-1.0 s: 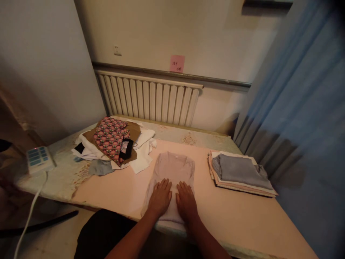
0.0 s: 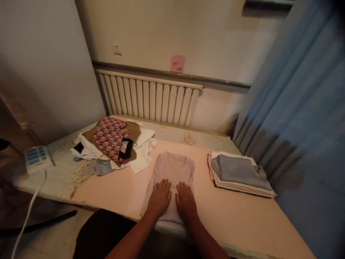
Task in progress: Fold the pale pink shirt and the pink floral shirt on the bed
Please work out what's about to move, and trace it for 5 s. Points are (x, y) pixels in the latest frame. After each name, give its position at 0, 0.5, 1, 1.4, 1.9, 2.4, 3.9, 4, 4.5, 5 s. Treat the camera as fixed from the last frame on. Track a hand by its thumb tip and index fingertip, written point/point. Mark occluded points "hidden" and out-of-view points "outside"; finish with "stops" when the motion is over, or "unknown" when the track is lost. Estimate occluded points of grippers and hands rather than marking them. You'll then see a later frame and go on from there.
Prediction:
left hand: (169, 192)/(172, 183) (169, 192)/(172, 183) (169, 192)/(172, 183) (169, 192)/(172, 183) (169, 191)/(172, 183) (169, 192)/(172, 183) (169, 192)/(172, 183) (169, 193)/(172, 183) (161, 198)/(164, 188) (171, 221)/(176, 207)
right hand: (179, 194)/(176, 186) (178, 194)/(176, 186) (179, 194)/(176, 186) (179, 194)/(176, 186) (179, 194)/(176, 186) (179, 194)/(176, 186) (174, 201)/(172, 191) (175, 202)/(173, 192) (183, 221)/(180, 206) (183, 222)/(175, 210)

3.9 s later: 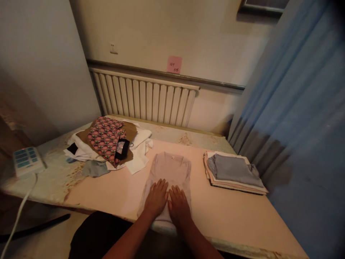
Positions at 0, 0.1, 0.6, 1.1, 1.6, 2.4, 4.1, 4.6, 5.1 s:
pale pink shirt: (168, 185) (168, 185) (168, 185) (168, 185) (168, 185) (168, 185) (172, 186) (171, 191) (171, 192)
left hand: (165, 192)/(168, 184) (166, 193)/(169, 183) (158, 198)/(160, 188) (168, 221)/(173, 207) (147, 215)/(157, 205) (143, 195)/(154, 187) (152, 182)/(153, 184) (150, 189)/(149, 193) (164, 186)/(165, 177)
right hand: (171, 200)/(168, 191) (172, 201)/(170, 192) (179, 220)/(177, 205) (179, 221)/(172, 210) (191, 216)/(181, 203) (186, 203)/(177, 194) (189, 189)/(188, 192) (194, 192)/(193, 195) (193, 193)/(192, 196)

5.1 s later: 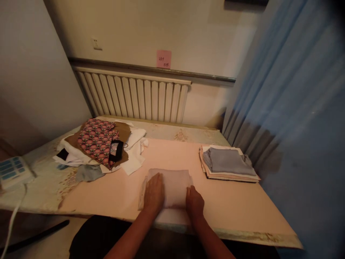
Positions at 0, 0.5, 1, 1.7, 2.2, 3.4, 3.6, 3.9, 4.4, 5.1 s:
left hand: (161, 185)/(161, 176) (175, 187)/(175, 177) (173, 188)/(175, 178) (170, 185)/(170, 176) (161, 184)/(160, 174) (156, 184)/(155, 176) stops
right hand: (189, 189)/(189, 192) (191, 189)/(190, 187) (179, 183)/(176, 176) (175, 183)/(172, 176) (174, 183)/(174, 175) (179, 186)/(179, 178) stops

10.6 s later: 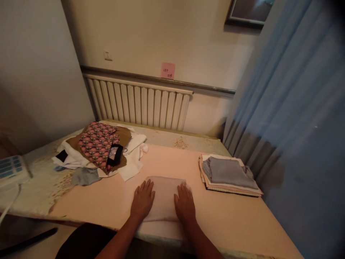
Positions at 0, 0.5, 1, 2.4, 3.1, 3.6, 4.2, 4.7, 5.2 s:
left hand: (153, 192)/(153, 182) (153, 192)/(153, 182) (152, 190)/(153, 182) (163, 196)/(164, 186) (156, 198)/(157, 188) stops
right hand: (177, 195)/(178, 187) (177, 195)/(178, 187) (177, 194)/(178, 187) (178, 195)/(178, 187) (179, 195)/(179, 187) (159, 203)/(159, 192) (180, 206)/(180, 196) stops

